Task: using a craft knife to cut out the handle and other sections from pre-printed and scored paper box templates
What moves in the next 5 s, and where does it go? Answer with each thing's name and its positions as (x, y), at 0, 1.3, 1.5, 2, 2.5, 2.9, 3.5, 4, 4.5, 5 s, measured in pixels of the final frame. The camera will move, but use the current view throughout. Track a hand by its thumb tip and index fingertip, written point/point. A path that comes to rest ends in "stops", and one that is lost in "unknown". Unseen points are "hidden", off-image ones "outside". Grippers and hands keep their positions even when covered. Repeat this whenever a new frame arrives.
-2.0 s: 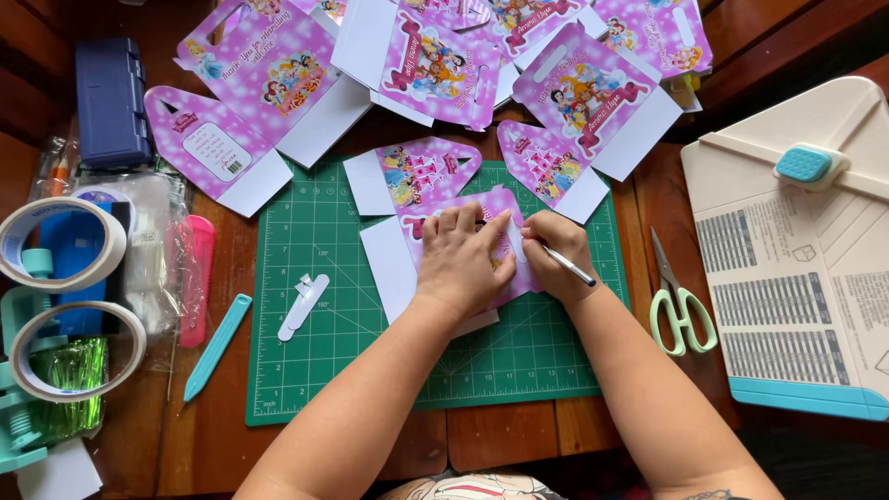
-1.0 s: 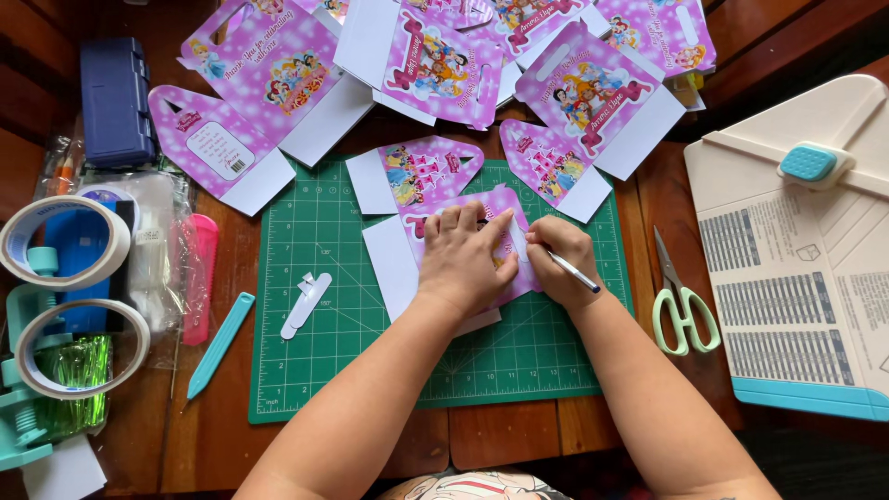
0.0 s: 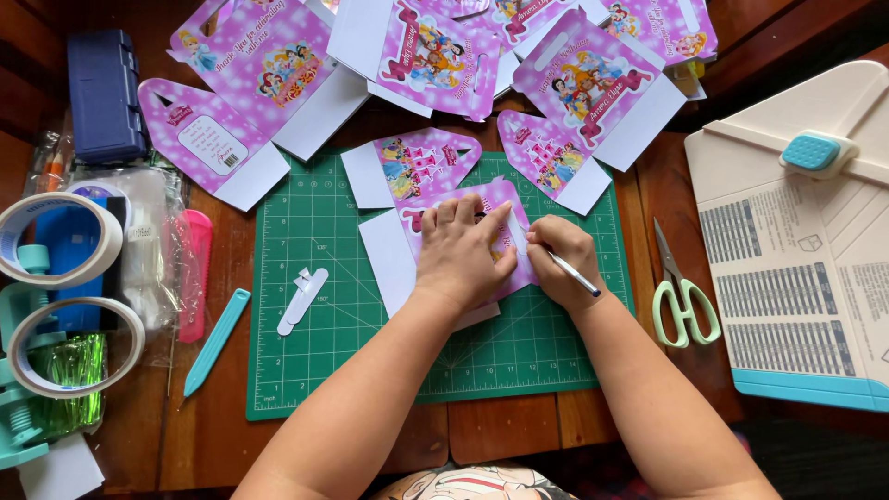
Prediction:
silver craft knife: (568, 269) (573, 279) (577, 278) (578, 282) (577, 284) (578, 288) (580, 291) (636, 259) stops
left hand: (512, 255)/(506, 209) (509, 254)/(504, 209) (512, 254)/(504, 209) (511, 252)/(503, 207) (511, 252)/(504, 207) (511, 252)/(505, 207) (511, 251)/(506, 205) (457, 268)/(406, 204) (430, 281)/(382, 204) (411, 280)/(367, 203)
right hand: (535, 240)/(536, 251) (536, 246)/(540, 262) (536, 247)/(543, 263) (539, 250)/(543, 266) (540, 253)/(545, 269) (541, 255)/(546, 273) (542, 258)/(548, 275) (586, 240)/(590, 240) (579, 236)/(581, 236) (590, 232)/(593, 233)

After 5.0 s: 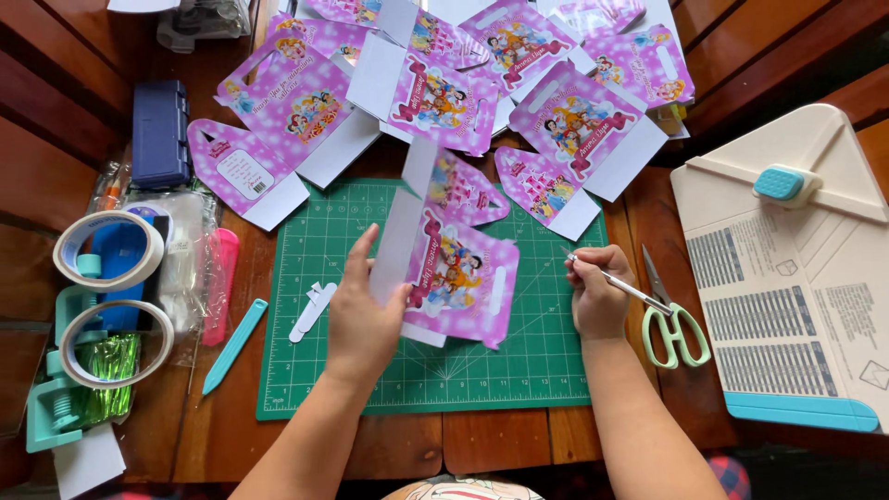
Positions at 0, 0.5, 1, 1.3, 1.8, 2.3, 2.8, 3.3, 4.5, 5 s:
pink princess paper box template: (447, 250) (495, 226) (487, 224) (478, 221) (468, 213) (459, 204) (461, 200) stops
silver craft knife: (618, 283) (628, 284) (622, 281) (612, 281) (600, 285) (595, 284) (559, 284) (531, 298) stops
left hand: (410, 294)/(373, 226) (435, 222)/(421, 164) (456, 292)/(455, 260) (473, 323)/(463, 276) (476, 311)/(465, 273) (485, 300)/(469, 269) (481, 295)/(471, 268) (483, 294)/(479, 278) stops
right hand: (578, 257)/(580, 258) (598, 252)/(600, 254) (589, 252)/(592, 254) (580, 253)/(580, 255) (564, 257)/(564, 259) (559, 257)/(560, 258) (520, 268)/(518, 266) (502, 279)/(502, 279) stops

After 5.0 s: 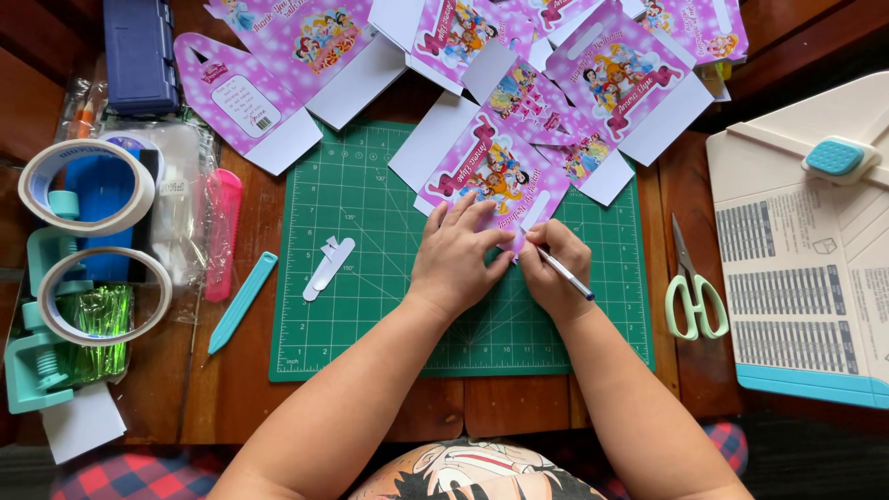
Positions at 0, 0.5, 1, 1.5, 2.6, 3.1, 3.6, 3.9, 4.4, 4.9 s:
pink princess paper box template: (500, 150) (500, 150) (501, 150) (500, 148) (501, 151) (503, 151) (503, 148) (505, 150) (504, 151) (508, 171)
silver craft knife: (558, 267) (554, 272) (555, 274) (559, 271) (576, 264) (578, 263) (578, 266) (584, 257) (582, 192) (539, 245)
left hand: (511, 257)/(509, 240) (510, 257)/(508, 240) (510, 258)/(508, 240) (511, 257)/(508, 240) (510, 258)/(507, 241) (510, 257)/(508, 240) (518, 262)/(508, 211) (520, 264)/(499, 211) (515, 266)/(495, 209) (445, 234)/(463, 209)
right hand: (531, 240)/(532, 243) (531, 242)/(529, 250) (530, 243)/(531, 251) (532, 242)/(533, 250) (532, 243)/(543, 253) (535, 244)/(545, 253) (535, 244)/(545, 256) (540, 240)/(541, 244) (536, 186)/(536, 182) (494, 234)/(496, 227)

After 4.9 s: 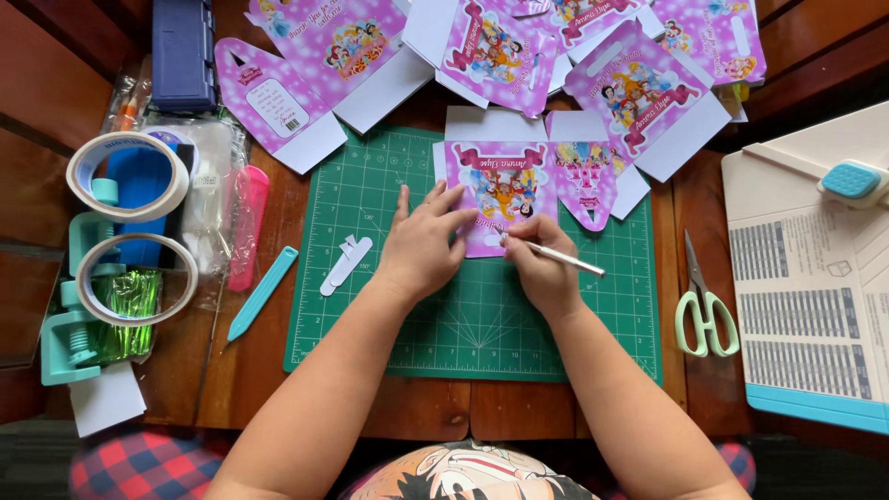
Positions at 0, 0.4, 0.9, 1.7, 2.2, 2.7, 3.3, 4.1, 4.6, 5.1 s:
silver craft knife: (553, 254) (531, 272) (526, 280) (524, 284) (531, 280) (534, 279) (542, 276) (549, 271) stops
right hand: (509, 241)/(511, 234) (496, 253)/(497, 251) (493, 254)/(495, 255) (494, 256)/(494, 260) (494, 257)/(499, 262) (495, 257)/(502, 263) (496, 258)/(504, 261) (497, 259)/(507, 261) (498, 256)/(514, 260) (502, 254)/(515, 259)

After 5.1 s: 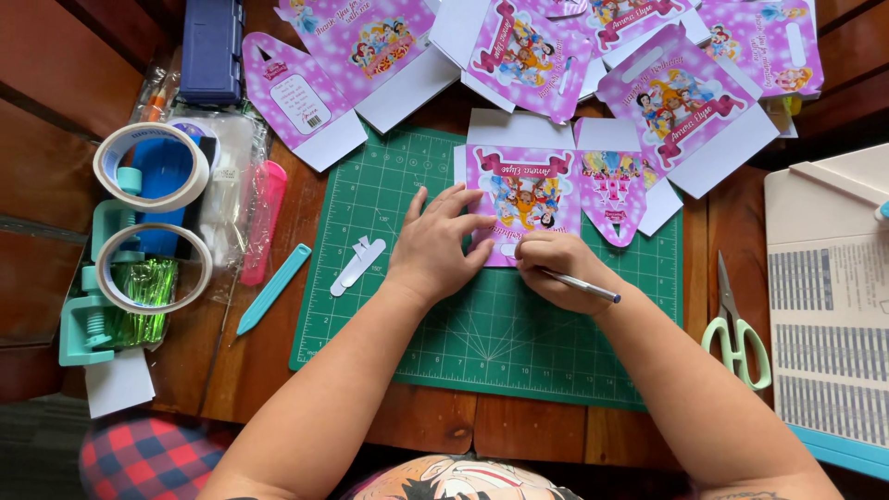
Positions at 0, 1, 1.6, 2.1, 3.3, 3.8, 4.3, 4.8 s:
pink princess paper box template: (550, 190) (546, 238) (548, 226) (542, 229) stops
silver craft knife: (571, 282) (601, 256) (606, 224) (570, 245) (532, 255) stops
left hand: (491, 245)/(494, 225) (483, 220)/(470, 190) (484, 226)/(480, 204) (480, 233)/(481, 199) stops
right hand: (519, 265)/(532, 273) (540, 242)/(547, 237) (566, 204)/(569, 204) (520, 232)/(522, 226) (497, 234)/(495, 236) stops

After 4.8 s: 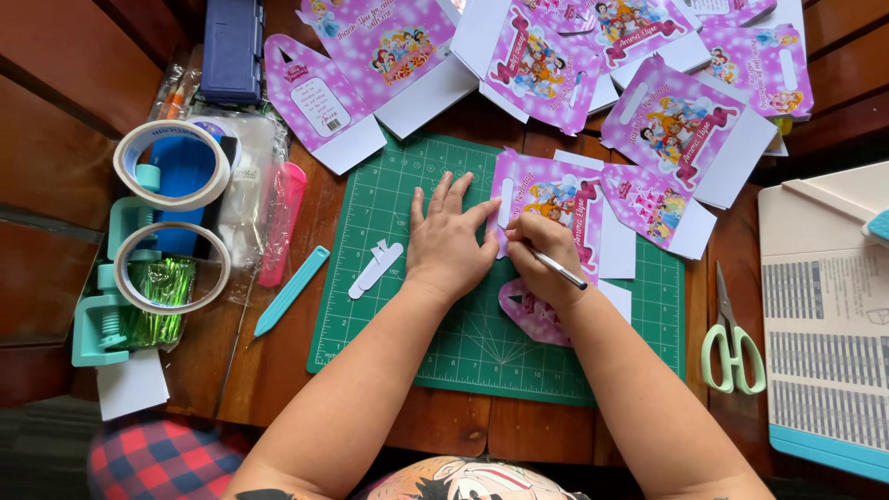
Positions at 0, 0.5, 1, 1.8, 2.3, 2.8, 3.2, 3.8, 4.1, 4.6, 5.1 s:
pink princess paper box template: (556, 239) (556, 238) (557, 238) (556, 239) (557, 238) (537, 276) stops
silver craft knife: (549, 262) (552, 259) (559, 254) (562, 249) (582, 232) (575, 240) (553, 246) (550, 251) (548, 253) (551, 251) (557, 242)
right hand: (512, 241)/(515, 245) (514, 242)/(516, 245) (516, 241)/(519, 246) (518, 240)/(530, 246) (532, 234)/(531, 233) (532, 222)/(530, 224) (516, 231)/(511, 226) (511, 235)/(510, 233) (510, 236)/(509, 234) (513, 234)/(514, 236) (513, 234)/(517, 235)

